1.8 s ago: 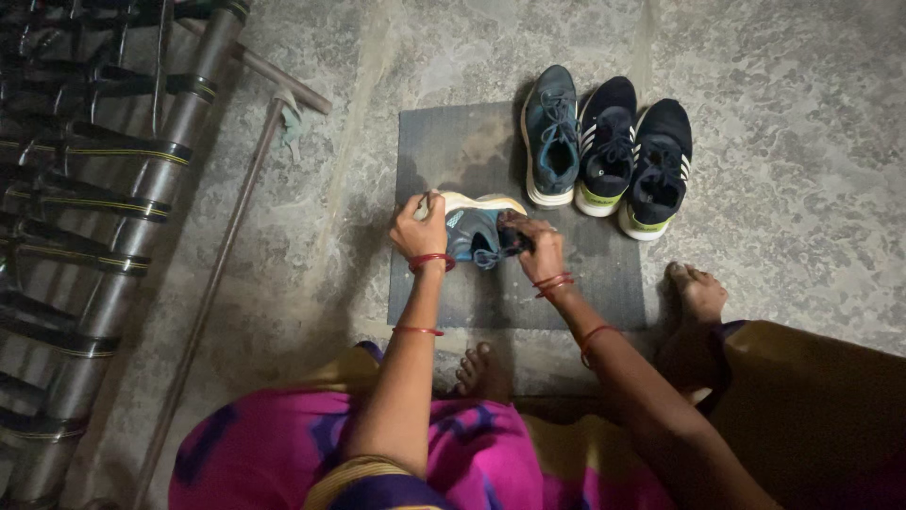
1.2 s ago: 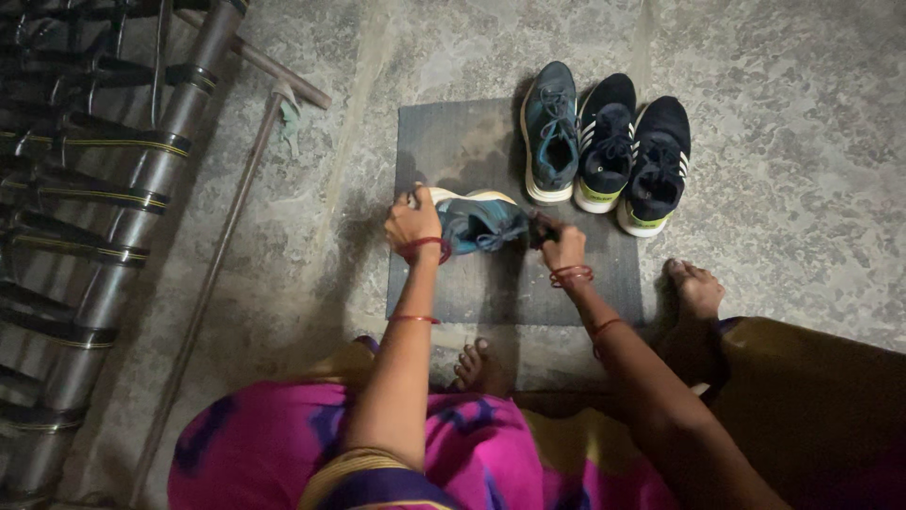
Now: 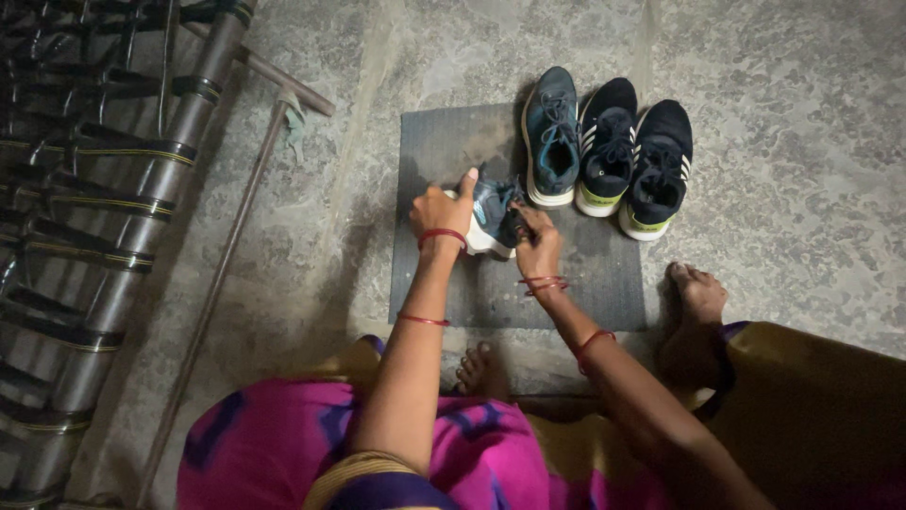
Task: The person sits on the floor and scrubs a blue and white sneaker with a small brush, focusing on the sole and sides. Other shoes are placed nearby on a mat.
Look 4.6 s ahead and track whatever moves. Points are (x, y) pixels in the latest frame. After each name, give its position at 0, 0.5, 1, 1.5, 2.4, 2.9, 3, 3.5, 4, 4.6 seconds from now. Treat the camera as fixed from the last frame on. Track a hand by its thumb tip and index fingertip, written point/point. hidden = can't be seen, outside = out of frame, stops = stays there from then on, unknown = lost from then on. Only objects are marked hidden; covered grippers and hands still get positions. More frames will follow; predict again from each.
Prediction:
blue and white sneaker: (488, 214) (491, 214) (491, 214) (485, 214) (478, 219) (484, 212) (481, 205) (487, 199) (484, 196) (483, 191)
small dark scrubber: (518, 225) (523, 213) (532, 211) (512, 212) (490, 210) (510, 215) (495, 217) (485, 232) stops
right hand: (522, 230)/(514, 205) (528, 213)/(516, 184) (536, 210)/(529, 194) (521, 222)/(506, 199) (507, 219)/(489, 199) (521, 225)/(505, 207) (515, 232)/(494, 211) (496, 249)/(473, 224) (503, 246)/(479, 222) (496, 249)/(481, 219)

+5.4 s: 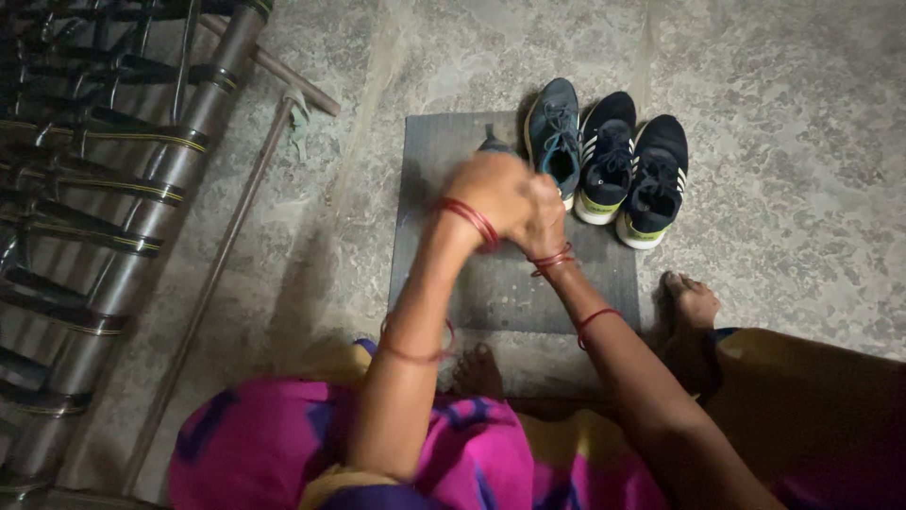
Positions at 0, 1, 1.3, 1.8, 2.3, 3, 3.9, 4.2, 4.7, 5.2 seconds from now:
blue and white sneaker: (495, 150) (500, 176) (506, 174) (490, 170) (509, 184) (510, 197) (512, 195) (514, 194) (509, 197) (515, 193)
small dark scrubber: hidden (528, 204) (536, 202) (537, 200) (538, 198) (516, 181) (520, 181) (530, 176) (512, 176) (526, 187)
left hand: (524, 209)/(510, 205) (775, 299)/(772, 299) (775, 303)/(778, 304) (573, 166)/(568, 133) (505, 182)/(482, 137) (498, 200)/(487, 146) (514, 209)/(496, 139) (512, 213)/(497, 137) (511, 207)/(495, 135) (508, 206)/(488, 134)
right hand: (498, 224)/(519, 185) (511, 215)/(532, 182) (519, 207)/(540, 176) (503, 227)/(530, 188) (528, 197)/(535, 182) (534, 210)/(510, 180) (535, 193)/(515, 173) (551, 185)/(527, 162) (522, 192)/(506, 164) (541, 201)/(522, 178)

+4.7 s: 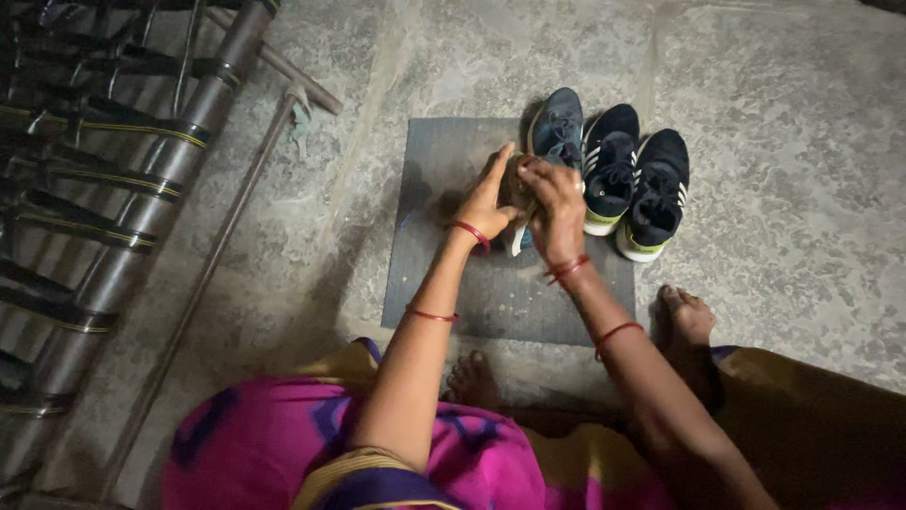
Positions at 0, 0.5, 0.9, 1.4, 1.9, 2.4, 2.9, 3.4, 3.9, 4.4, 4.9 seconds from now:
blue and white sneaker: (520, 203) (526, 199) (521, 193) (517, 195) (522, 196) (516, 195) (516, 196) (515, 192) (511, 185) (508, 192) (497, 184)
small dark scrubber: (527, 181) (541, 193) (531, 192) (533, 173) (555, 189) (542, 203) (547, 161) (549, 202) (536, 192) (560, 199) (513, 212)
left hand: (521, 213)/(509, 140) (518, 212)/(502, 139) (516, 209)/(501, 137) (517, 214)/(498, 140) (519, 196)/(496, 141) (507, 189)/(488, 144) (506, 195)/(494, 142) (501, 189)/(496, 151) (501, 189)/(498, 147) (496, 187)/(490, 153) (487, 183)/(477, 149)
right hand: (536, 198)/(522, 169) (554, 208)/(538, 184) (539, 218)/(526, 193) (541, 205)/(527, 164) (570, 204)/(554, 179) (549, 219)/(531, 198) (553, 206)/(538, 162) (563, 223)/(551, 193) (525, 225)/(521, 193) (565, 222)/(558, 188) (523, 237)/(509, 203)

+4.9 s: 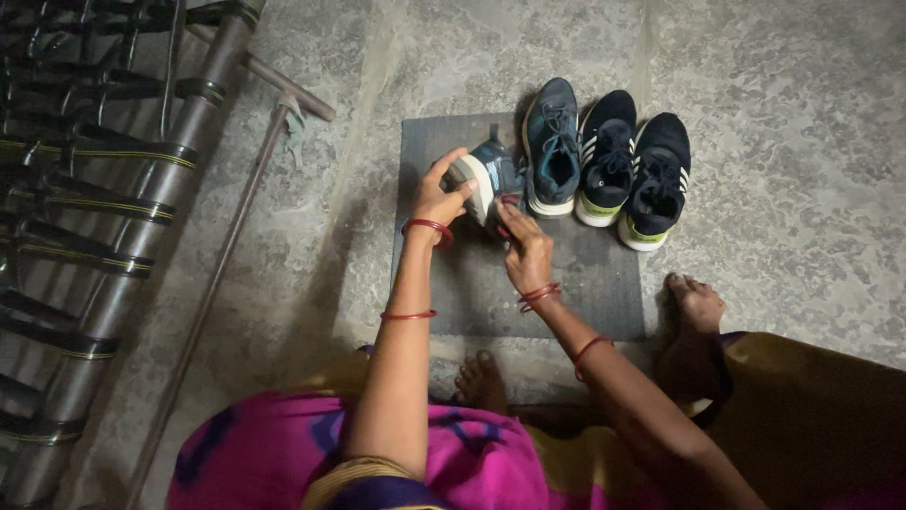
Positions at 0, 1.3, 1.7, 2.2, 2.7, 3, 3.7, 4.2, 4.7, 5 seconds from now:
small dark scrubber: (504, 213) (516, 212) (524, 211) (530, 205) (504, 213) (489, 202) (511, 213) (505, 230) (499, 223) (512, 232)
right hand: (516, 238)/(499, 204) (532, 231)/(510, 203) (520, 217)/(524, 186) (547, 226)/(531, 197) (514, 229)/(504, 205) (511, 217)/(497, 186) (533, 229)/(514, 204) (513, 246)/(497, 222) (512, 251)/(494, 220) (523, 241)/(511, 222)

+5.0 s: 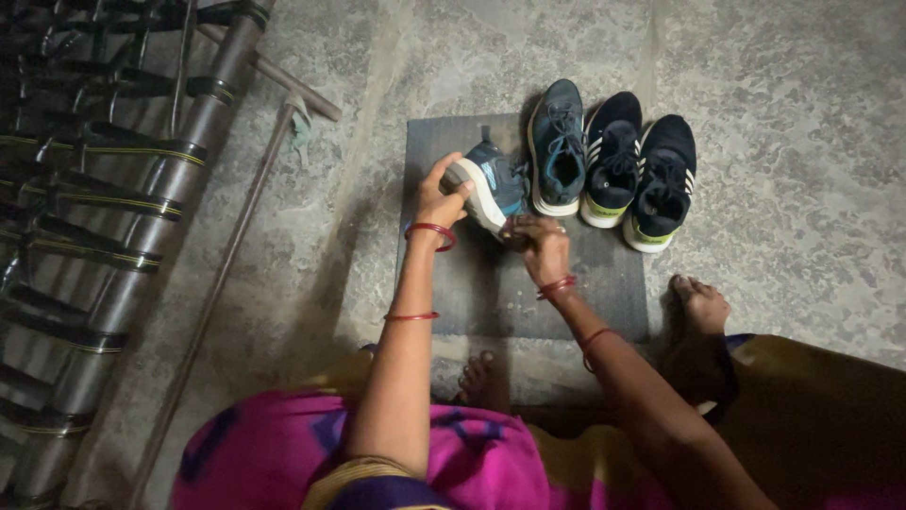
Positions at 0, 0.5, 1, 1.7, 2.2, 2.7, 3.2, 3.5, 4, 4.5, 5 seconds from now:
small dark scrubber: (515, 232) (512, 234) (511, 225) (516, 230) (541, 243) (524, 223) (537, 212) (519, 221) (530, 221) stops
right hand: (526, 242)/(514, 223) (518, 249)/(503, 232) (527, 252)/(510, 219) (530, 251)/(514, 218) (551, 252)/(543, 222) (521, 224)/(522, 205) (532, 222)/(532, 196) (525, 233)/(516, 209) (532, 230)/(525, 204) (549, 232)/(531, 215) (530, 230)/(520, 206)

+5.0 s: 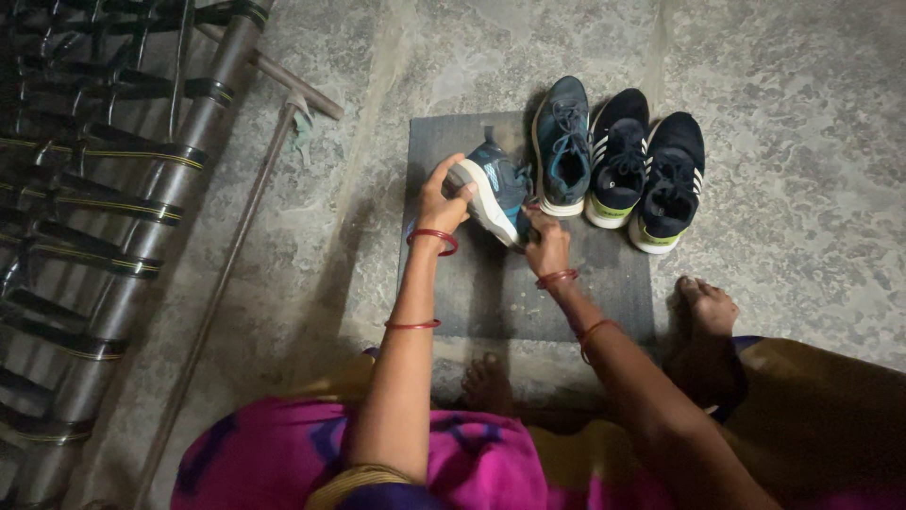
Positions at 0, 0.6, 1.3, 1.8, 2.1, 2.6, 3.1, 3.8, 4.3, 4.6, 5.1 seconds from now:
blue and white sneaker: (493, 191) (494, 191) (483, 225) (468, 175) (506, 175) (500, 174) (498, 176) (485, 170) (469, 175) (466, 170) (471, 178)
small dark scrubber: (531, 222) (539, 228) (544, 249) (588, 207) (565, 212) (541, 208) (559, 195) (580, 157) (511, 189) (543, 168) (514, 190)
left hand: (476, 188)/(462, 154) (476, 187)/(463, 154) (457, 205)/(452, 211) (452, 194)/(422, 155) (499, 241)/(463, 189) (469, 218)/(478, 209) (497, 240)/(457, 194) (482, 226)/(467, 200) (470, 225)/(455, 205) (468, 217)/(468, 210) (473, 219)/(468, 209)
right hand: (534, 230)/(524, 206) (541, 233)/(537, 208) (555, 240)/(541, 232) (601, 194)/(597, 181) (570, 176)/(556, 185) (535, 180)/(529, 183) (574, 167)/(567, 160) (585, 159)/(595, 141) (536, 212)/(513, 190) (562, 178)/(547, 153) (530, 205)/(514, 179)

